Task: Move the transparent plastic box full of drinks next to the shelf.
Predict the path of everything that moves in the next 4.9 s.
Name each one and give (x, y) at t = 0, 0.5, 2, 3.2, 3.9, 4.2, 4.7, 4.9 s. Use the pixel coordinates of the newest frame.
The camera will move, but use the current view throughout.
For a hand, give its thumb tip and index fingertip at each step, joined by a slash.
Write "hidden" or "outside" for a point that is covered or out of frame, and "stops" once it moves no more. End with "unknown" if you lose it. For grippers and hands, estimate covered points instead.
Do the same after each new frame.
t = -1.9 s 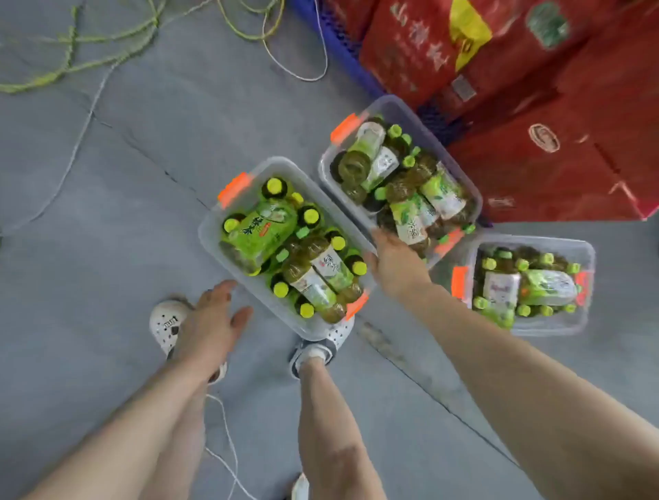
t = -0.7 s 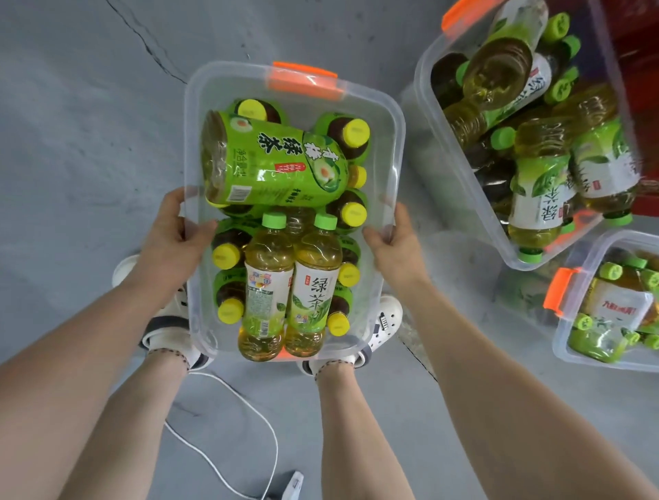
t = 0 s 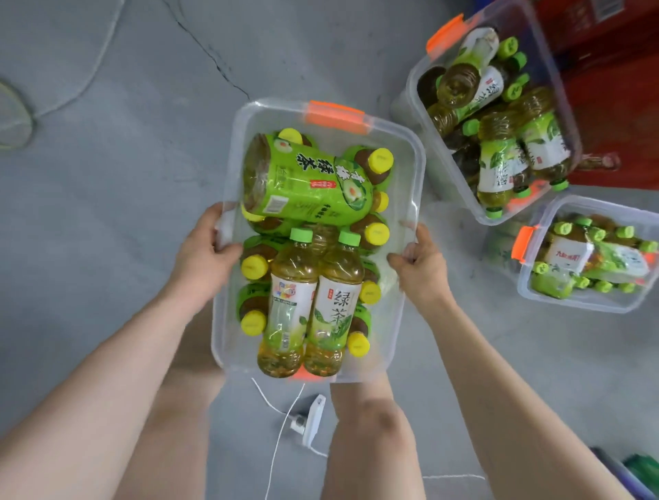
clear plastic box of yellow-capped tea bottles: (317, 242) (233, 312) outside outside outside outside outside outside
left hand: (240, 244)/(240, 206) outside outside outside outside outside outside outside
right hand: (393, 258)/(399, 224) (403, 335)/(398, 243) outside outside outside outside outside outside

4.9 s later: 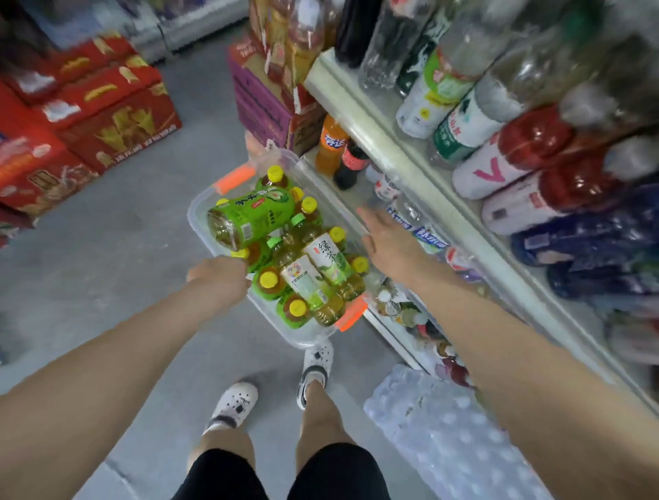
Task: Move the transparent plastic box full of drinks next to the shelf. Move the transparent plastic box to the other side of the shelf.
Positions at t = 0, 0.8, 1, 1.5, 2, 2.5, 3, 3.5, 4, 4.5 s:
left hand: (249, 279)/(239, 280) outside outside unknown
right hand: (369, 236)/(359, 204) outside outside unknown

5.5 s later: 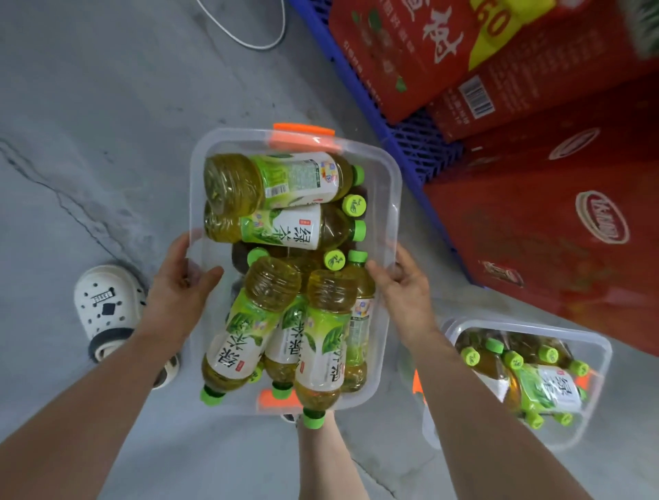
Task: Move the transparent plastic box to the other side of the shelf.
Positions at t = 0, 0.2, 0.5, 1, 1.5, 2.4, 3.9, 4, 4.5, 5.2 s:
clear plastic box heaped with small tea bottles: (293, 270) (277, 299) (160, 413) hidden hidden hidden hidden hidden outside outside
left hand: (217, 268)/(206, 231) (183, 293)/(163, 246) outside unknown
right hand: (370, 266)/(380, 241) (365, 288)/(379, 258) (334, 365)/(369, 301) unknown

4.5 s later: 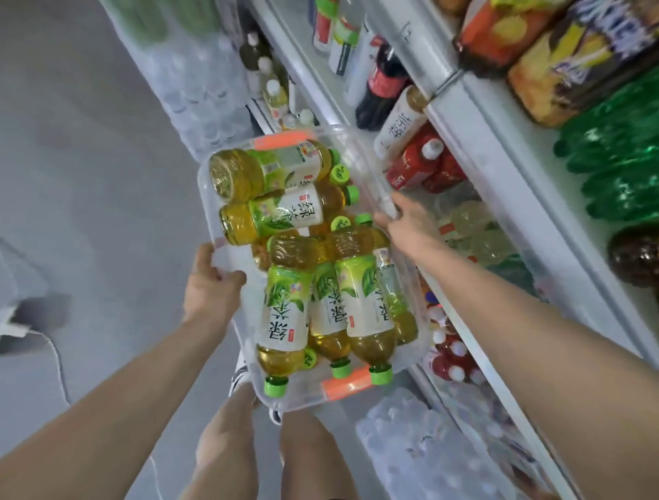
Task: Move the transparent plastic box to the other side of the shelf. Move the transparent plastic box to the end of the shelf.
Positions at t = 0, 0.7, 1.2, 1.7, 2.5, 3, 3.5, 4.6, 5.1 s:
left hand: (238, 279)/(227, 244) (254, 273)/(234, 248) (238, 256)/(226, 252) outside unknown
right hand: (375, 208)/(390, 187) (375, 196)/(379, 178) (404, 251)/(401, 225) outside unknown

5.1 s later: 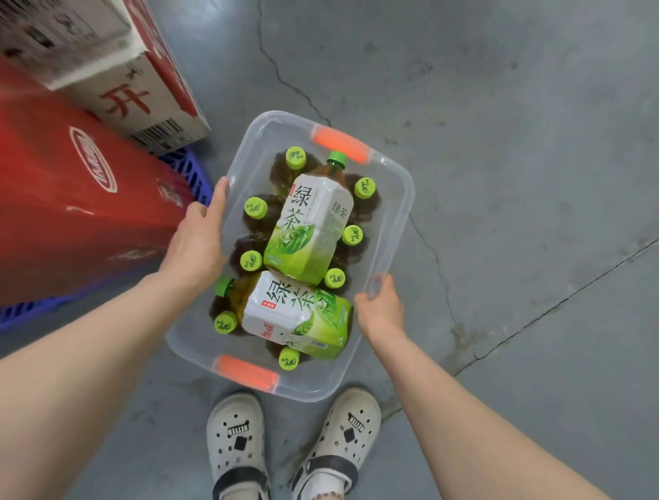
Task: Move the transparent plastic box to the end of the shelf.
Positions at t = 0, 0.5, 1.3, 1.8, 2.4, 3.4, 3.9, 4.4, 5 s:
clear plastic box of large green-capped tea bottles: (293, 258) (309, 318) outside hidden hidden outside outside outside outside
left hand: (213, 244)/(220, 175) (235, 301)/(229, 251) outside/(100, 464) unknown
right hand: (361, 294)/(371, 277) (372, 331)/(386, 303) outside/(483, 463) unknown

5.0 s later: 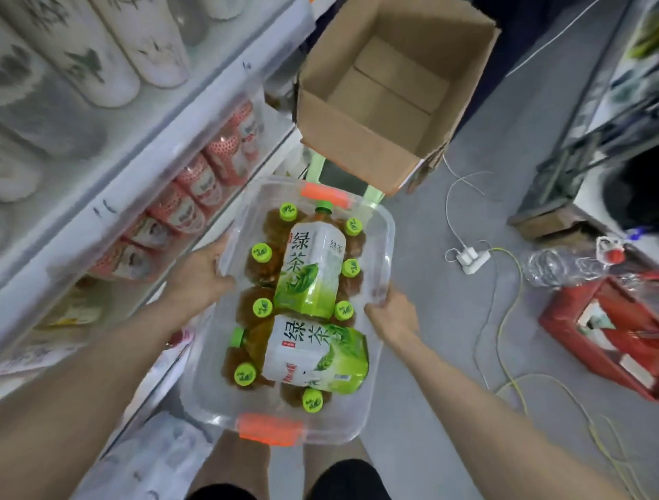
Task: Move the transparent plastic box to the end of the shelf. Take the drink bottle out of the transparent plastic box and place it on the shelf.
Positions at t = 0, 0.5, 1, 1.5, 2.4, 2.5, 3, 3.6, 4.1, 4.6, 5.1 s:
clear plastic box of large green-capped tea bottles: (291, 309) (293, 284) (297, 281) (300, 267) (301, 195) (301, 195) (301, 195) hidden hidden hidden hidden
left hand: (234, 279)/(228, 231) (252, 220)/(261, 182) (255, 220)/(262, 182) (227, 238)/(249, 197) unknown
right hand: (370, 307)/(376, 293) (359, 293)/(366, 293) (355, 291)/(368, 293) (349, 289)/(369, 294) unknown

